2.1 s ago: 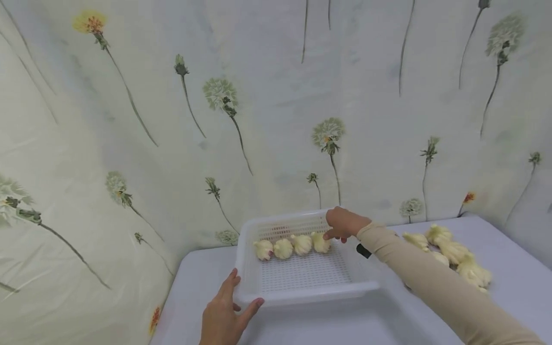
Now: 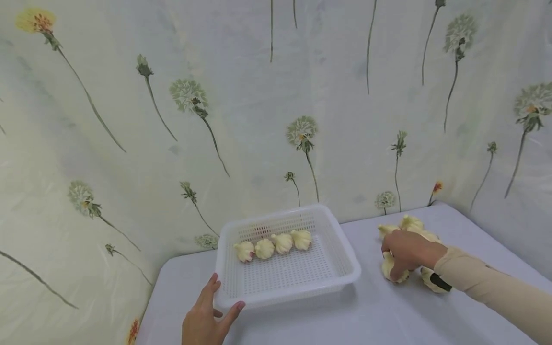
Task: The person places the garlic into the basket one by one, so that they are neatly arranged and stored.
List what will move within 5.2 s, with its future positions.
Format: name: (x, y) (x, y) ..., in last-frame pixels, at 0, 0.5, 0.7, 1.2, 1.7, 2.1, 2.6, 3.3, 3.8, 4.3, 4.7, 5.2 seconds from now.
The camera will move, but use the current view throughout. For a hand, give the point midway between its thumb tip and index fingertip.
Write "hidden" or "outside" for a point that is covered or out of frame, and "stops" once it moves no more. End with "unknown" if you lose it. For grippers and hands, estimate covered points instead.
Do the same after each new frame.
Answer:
garlic bulb: (393, 268) (392, 268) (392, 270) (391, 271) (382, 255) (359, 224) (316, 229) (274, 242) (260, 256) (252, 268) (246, 267) (246, 268)
right hand: (396, 266) (393, 268) (400, 273) (401, 272) (392, 261) (363, 230) (327, 235) (289, 247) (273, 257) (262, 263) stops

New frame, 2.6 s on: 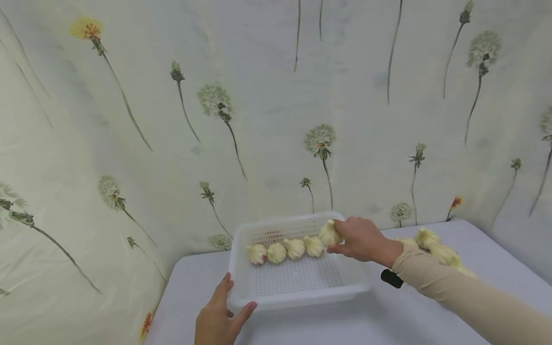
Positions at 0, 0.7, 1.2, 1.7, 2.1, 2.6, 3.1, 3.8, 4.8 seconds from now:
garlic bulb: (330, 235) (288, 245) (273, 259) (264, 270) (258, 270) stops
right hand: (341, 243) (302, 252) (285, 261) (274, 266) (270, 267) (272, 270) (271, 264) (303, 246) (440, 276)

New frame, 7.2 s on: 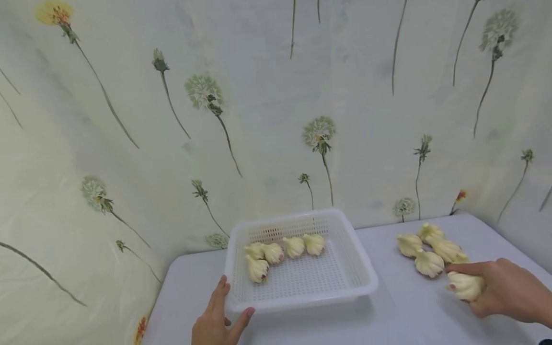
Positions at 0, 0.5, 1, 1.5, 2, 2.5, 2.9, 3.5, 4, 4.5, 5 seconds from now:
garlic bulb: (466, 286) (413, 268) (366, 249) (332, 243) (307, 247) (291, 260) (288, 273) (290, 276) (289, 277) (277, 270) (277, 264)
right hand: (463, 284) (410, 266) (368, 246) (338, 241) (316, 246) (303, 260) (299, 272) (299, 275) (298, 274) (289, 269) (295, 264)

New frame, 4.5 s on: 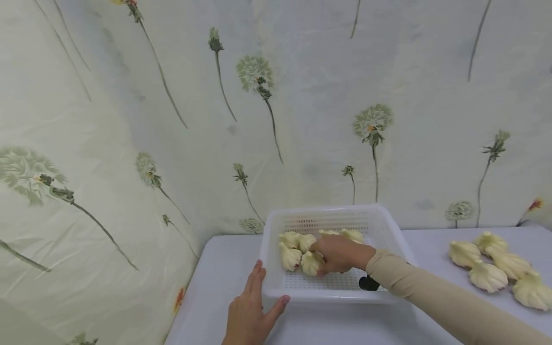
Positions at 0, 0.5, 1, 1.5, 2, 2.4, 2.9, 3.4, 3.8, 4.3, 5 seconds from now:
garlic bulb: (312, 263) (313, 257) (317, 259) (332, 273) stops
garlic bulb: (488, 277) (488, 277) (488, 277) (488, 277) (488, 277) (488, 277) (485, 274) (485, 273) (483, 274) (482, 273) (475, 246)
right hand: (324, 263) (331, 260) (326, 256) (348, 249) (436, 240) (488, 264) (490, 269) (490, 269) (487, 270) (485, 268) (474, 246)

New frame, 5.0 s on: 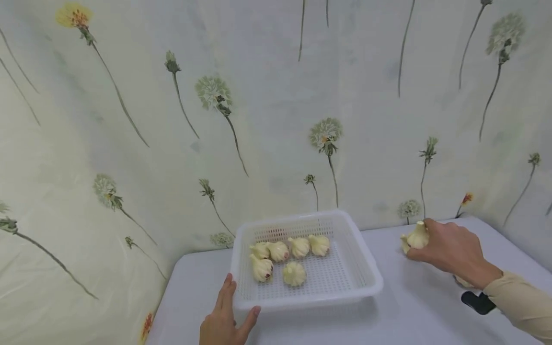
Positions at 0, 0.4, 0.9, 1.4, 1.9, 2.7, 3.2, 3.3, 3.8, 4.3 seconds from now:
garlic bulb: (417, 238) (375, 227) (326, 237) (301, 247) (297, 263) (305, 270) stops
right hand: (420, 238) (379, 228) (335, 240) (310, 247) (306, 263) (312, 268) (315, 267) stops

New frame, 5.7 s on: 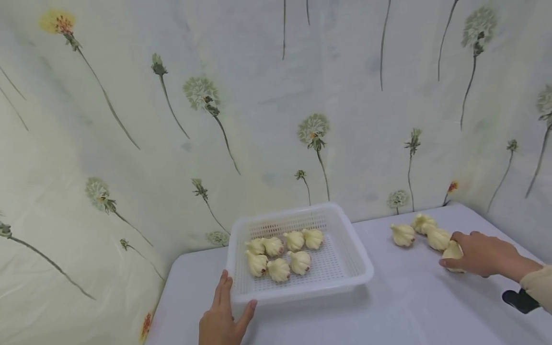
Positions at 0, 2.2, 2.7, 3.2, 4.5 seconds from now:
garlic bulb: (455, 257) hidden hidden (432, 258) (323, 251)

